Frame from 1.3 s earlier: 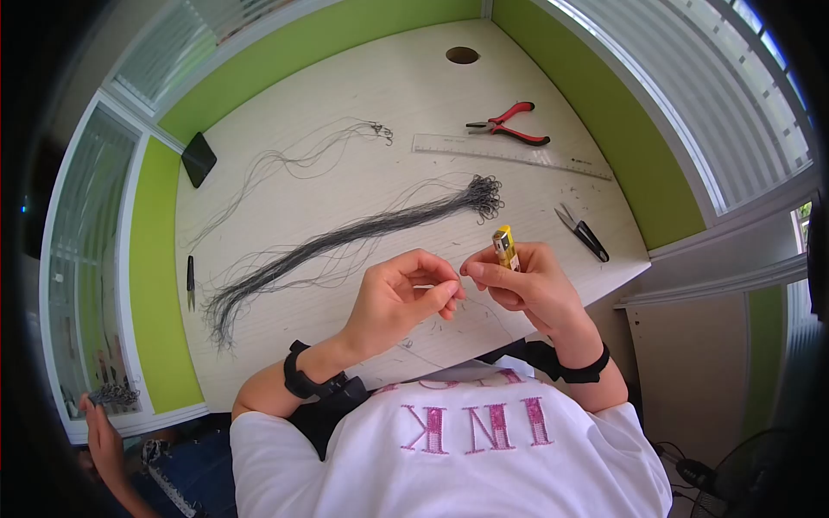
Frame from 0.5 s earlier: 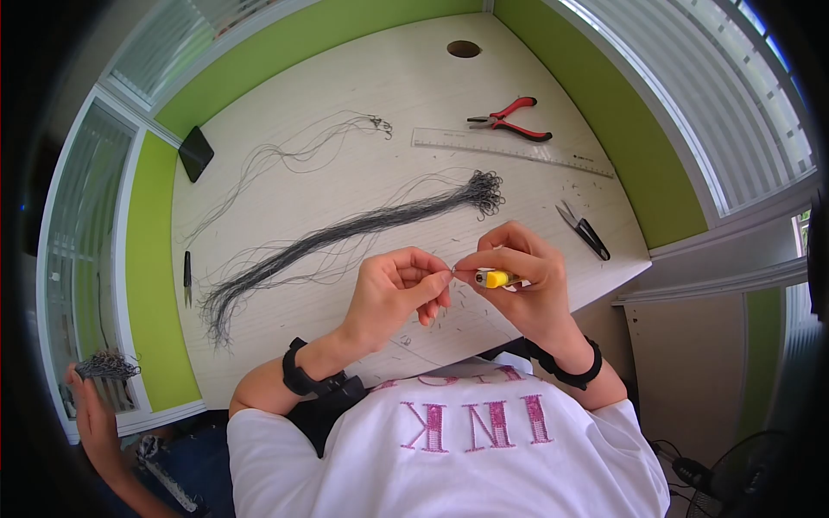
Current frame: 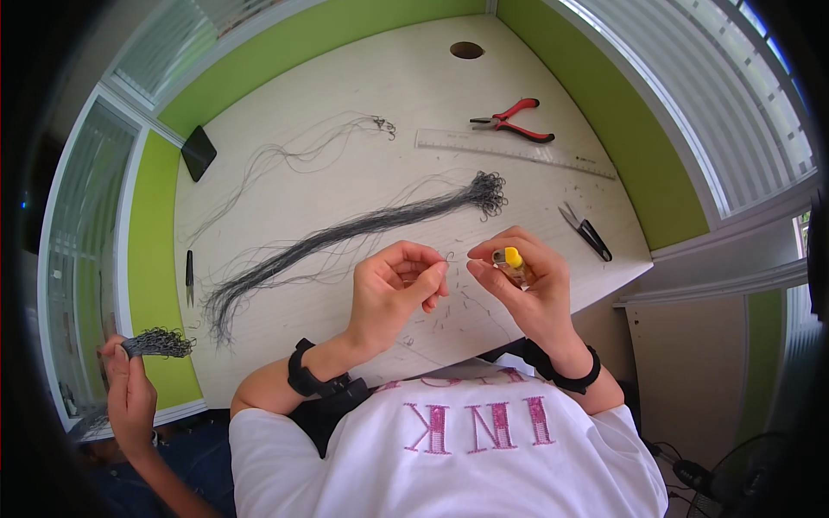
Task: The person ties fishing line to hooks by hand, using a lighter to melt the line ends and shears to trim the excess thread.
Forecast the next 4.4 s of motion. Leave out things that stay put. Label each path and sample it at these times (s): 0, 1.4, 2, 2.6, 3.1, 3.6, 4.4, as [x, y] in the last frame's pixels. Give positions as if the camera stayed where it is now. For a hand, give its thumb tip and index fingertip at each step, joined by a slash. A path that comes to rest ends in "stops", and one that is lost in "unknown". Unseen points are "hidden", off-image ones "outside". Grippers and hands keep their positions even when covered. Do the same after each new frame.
yellow lighter: [512, 262] [464, 272] [494, 271] [484, 274] [484, 274] [483, 275] hidden
left hand: [440, 268]/[440, 263] [413, 368]/[409, 364] [428, 375]/[425, 375] stops
right hand: [478, 270]/[478, 252] [437, 282]/[443, 285] [462, 274]/[463, 276] [457, 278]/[458, 280] stops

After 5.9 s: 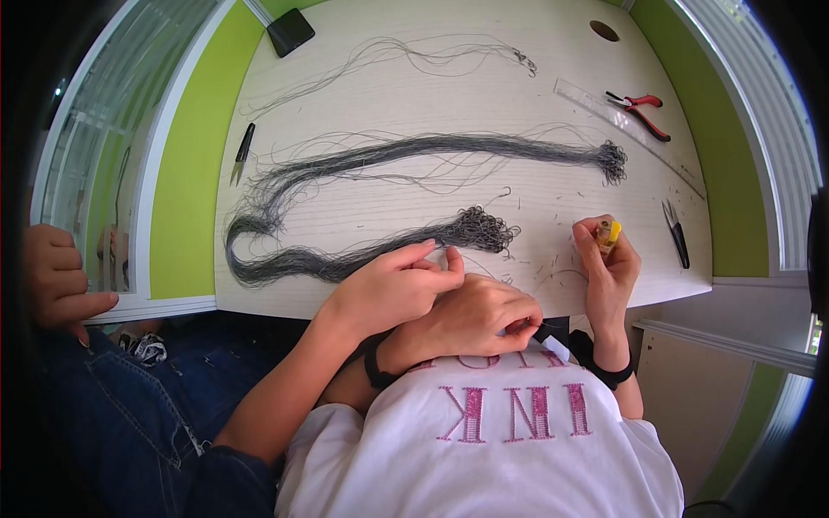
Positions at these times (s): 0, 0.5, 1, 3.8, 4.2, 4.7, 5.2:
yellow lighter: [607, 234] [607, 234] [607, 235] [589, 236] [572, 229] [589, 223] [589, 223]
red-handled pliers: [639, 111] [639, 111] [639, 111] [639, 111] [639, 111] [631, 106] [632, 136]
right hand: [579, 231]/[581, 237] [578, 231]/[580, 237] [578, 231]/[580, 237] [562, 234]/[567, 236] [578, 236]/[590, 206] [640, 119]/[643, 112] [646, 167]/[648, 156]

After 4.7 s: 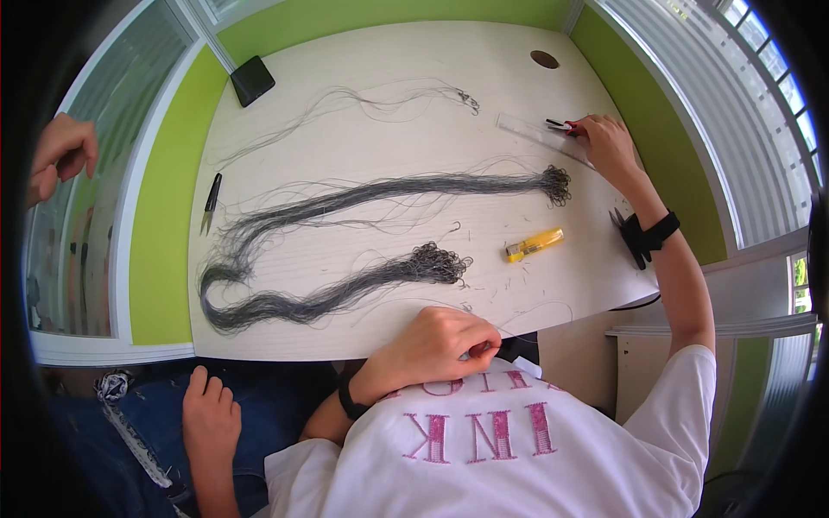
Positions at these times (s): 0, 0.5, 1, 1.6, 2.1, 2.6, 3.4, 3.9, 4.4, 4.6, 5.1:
red-handled pliers: [570, 128] [558, 162] [591, 158] [627, 222] [625, 156] [599, 134] [605, 142] stops
right hand: [579, 139]/[583, 132] [575, 186]/[576, 176] [609, 164]/[587, 158] [625, 230]/[639, 209] [624, 164]/[633, 164] [601, 143]/[608, 131] [522, 259]/[529, 249] [520, 280]/[523, 270] [518, 283]/[519, 274] [523, 280]/[524, 271] [515, 291]/[515, 282]

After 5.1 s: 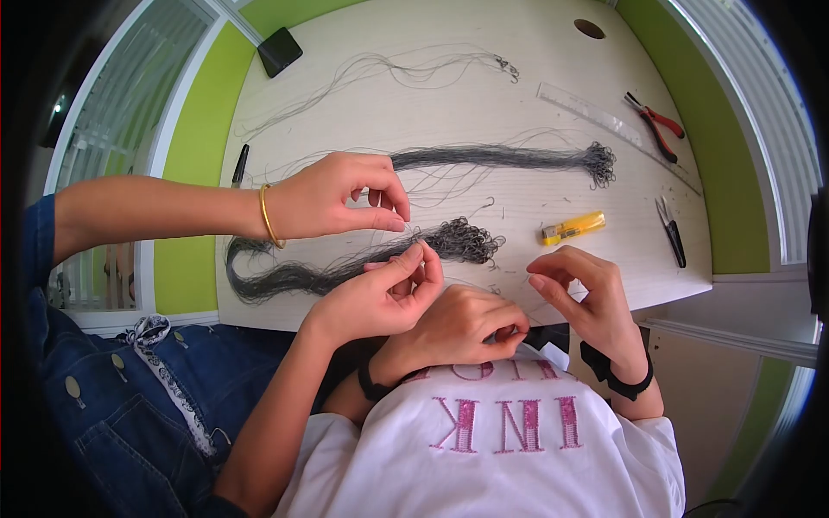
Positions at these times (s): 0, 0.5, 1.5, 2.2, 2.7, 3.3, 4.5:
single fishing hook with line: hidden hidden hidden [487, 315] [452, 283] [373, 275] [384, 277]
left hand: [515, 334]/[515, 330] [514, 333]/[513, 330] [511, 335]/[512, 332] [480, 318]/[477, 318] [448, 288]/[441, 289] [373, 282]/[365, 281] [384, 284]/[375, 282]
right hand: [536, 282]/[538, 271] [530, 287]/[533, 276] [531, 285]/[532, 276] [550, 270]/[551, 260] [594, 259]/[595, 245] [510, 285]/[511, 277] unknown

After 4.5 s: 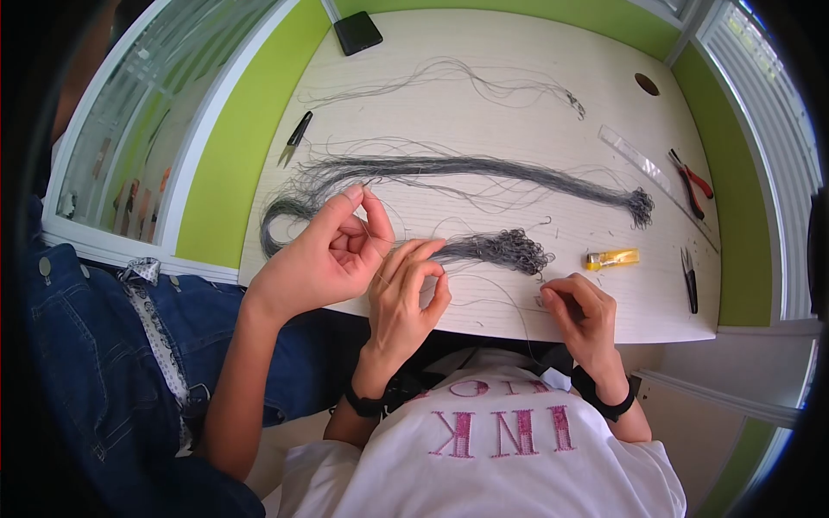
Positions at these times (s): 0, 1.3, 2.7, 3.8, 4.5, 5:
thick wavy bundle of hooked fishing lines: [460, 247] [460, 247] [384, 260] [395, 272] [395, 272] [408, 267]
single fishing hook with line: [444, 271] [418, 297] [358, 273] hidden [317, 221] [301, 236]
left hand: [440, 277]/[435, 273] [418, 301]/[412, 299] [350, 275]/[344, 277] [287, 246]/[283, 247] [314, 229]/[309, 226] [298, 242]/[295, 239]

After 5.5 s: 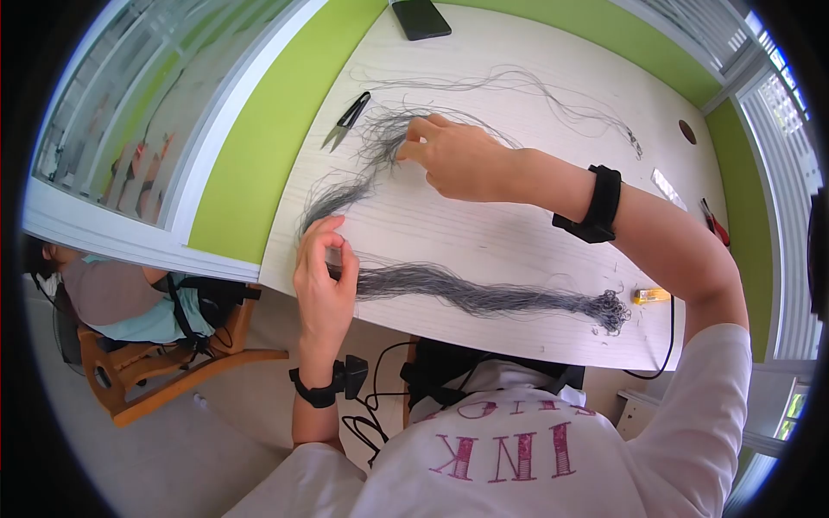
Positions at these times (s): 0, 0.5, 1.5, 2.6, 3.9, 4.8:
yellow lighter: [652, 295] [652, 295] [652, 295] [650, 299] [701, 312] [701, 312]
long straight bundle of hooked fishing lines: [447, 133] [457, 129] [564, 191] [595, 201] stops
single fishing hook with line: hidden hidden [610, 246] [636, 326] [657, 310] [654, 307]
left hand: [345, 246]/[339, 243] [337, 247]/[332, 247] [599, 244]/[602, 244] [632, 333]/[633, 329] [651, 313]/[650, 304] [641, 314]/[644, 306]
right hand: [441, 169]/[411, 147] [425, 166]/[389, 148] [664, 250]/[666, 203] [662, 311]/[664, 296] [659, 325]/[664, 320] [673, 317]/[687, 312]

